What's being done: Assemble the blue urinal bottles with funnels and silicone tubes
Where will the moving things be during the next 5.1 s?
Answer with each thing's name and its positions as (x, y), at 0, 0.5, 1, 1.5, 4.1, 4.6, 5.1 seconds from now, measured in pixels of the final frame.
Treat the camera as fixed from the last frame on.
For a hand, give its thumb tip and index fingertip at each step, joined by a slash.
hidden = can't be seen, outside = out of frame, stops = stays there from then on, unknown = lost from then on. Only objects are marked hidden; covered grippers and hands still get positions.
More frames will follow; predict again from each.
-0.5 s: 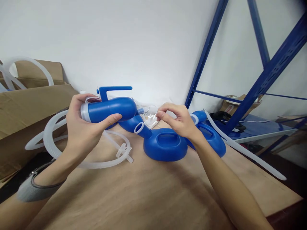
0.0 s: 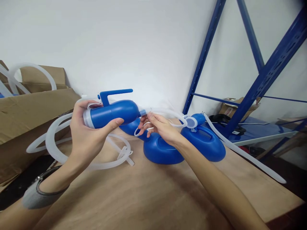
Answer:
blue funnel with handle: (114, 113) (116, 115) (116, 114) (116, 114) (125, 142) stops
translucent silicone tube: (174, 114) (174, 116) (175, 115) (174, 118) (97, 102) stops
white tube connector cap: (125, 154) (125, 154) (125, 154) (125, 154) (125, 154) (125, 154) (125, 146)
translucent funnel lid: (87, 118) (90, 119) (90, 117) (88, 115) (114, 148) (114, 145) (114, 145)
left hand: (121, 119)/(100, 106) (123, 120)/(103, 107) (120, 116)/(104, 108) (121, 120)/(103, 104) (120, 153)/(122, 134) (87, 150)/(99, 139) unknown
right hand: (144, 111)/(141, 120) (142, 117)/(144, 127) (140, 120)/(143, 131) (138, 123)/(141, 133) (144, 149)/(136, 134) (142, 144)/(140, 139) (153, 144)/(148, 133)

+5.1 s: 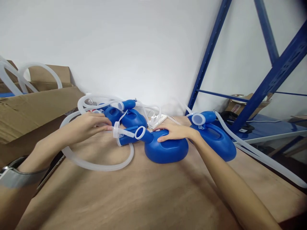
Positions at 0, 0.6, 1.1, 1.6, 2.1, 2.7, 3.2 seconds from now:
blue urinal bottle: (166, 148) (158, 149) (158, 149) (158, 149) (159, 149) (159, 149) (158, 152)
translucent silicone tube: (101, 99) (101, 99) (101, 99) (102, 100) (98, 96) (101, 93) (116, 85)
white tube connector cap: (114, 148) (129, 134) (130, 133) (131, 133) (130, 134) (129, 134) (131, 135)
right hand: (157, 141)/(151, 130) (146, 142)/(143, 132) (146, 142)/(141, 132) (146, 143)/(140, 133) (148, 142)/(141, 133) (148, 142)/(142, 133) (146, 146)/(139, 135)

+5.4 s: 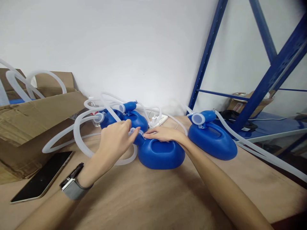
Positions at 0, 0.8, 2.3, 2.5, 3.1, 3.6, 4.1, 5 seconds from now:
blue funnel with handle: hidden hidden hidden hidden (134, 135) (136, 135) (132, 129) (150, 130)
blue urinal bottle: hidden (160, 155) (159, 154) (159, 154) (169, 146) (170, 144) (168, 137) (162, 150)
translucent silicone tube: (108, 98) (106, 101) (109, 101) (110, 101) (112, 97) (112, 97) (131, 83) (159, 97)
white tube connector cap: (134, 132) (138, 134) hidden hidden (143, 126) (143, 126) (151, 110) hidden
left hand: (138, 129)/(128, 135) (140, 133)/(138, 137) (140, 132)/(135, 138) (140, 133)/(135, 138) (126, 121)/(122, 115) (130, 142)/(129, 129) (125, 130)/(121, 126) (147, 145)/(152, 145)

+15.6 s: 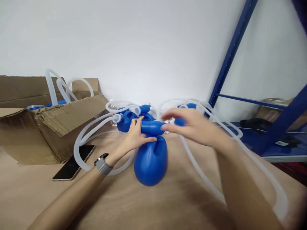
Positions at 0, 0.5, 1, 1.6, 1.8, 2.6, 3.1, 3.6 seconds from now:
blue funnel with handle: (152, 128) (156, 130) (168, 126) (162, 130) (160, 133) (170, 130) (176, 129) (171, 128)
translucent silicone tube: (279, 188) (279, 188) (279, 188) (279, 188) (279, 188) (279, 188) outside hidden
translucent funnel lid: hidden (144, 129) (140, 143) (146, 146) (149, 148) stops
white silicone funnel insert: hidden (146, 130) (159, 125) (154, 129) (152, 132) (149, 143) (153, 143) (153, 143)
left hand: (156, 139)/(144, 115) (153, 135)/(146, 124) (143, 149)/(142, 146) (158, 135)/(157, 134) (158, 139)/(153, 141) (153, 147)/(148, 148) (174, 125)/(169, 120) (173, 130)/(164, 126)
right hand: (156, 131)/(155, 118) (151, 136)/(156, 124) (163, 132)/(166, 123) (159, 136)/(159, 123) (158, 140)/(155, 126) (167, 138)/(163, 122) (184, 117)/(190, 133) unknown

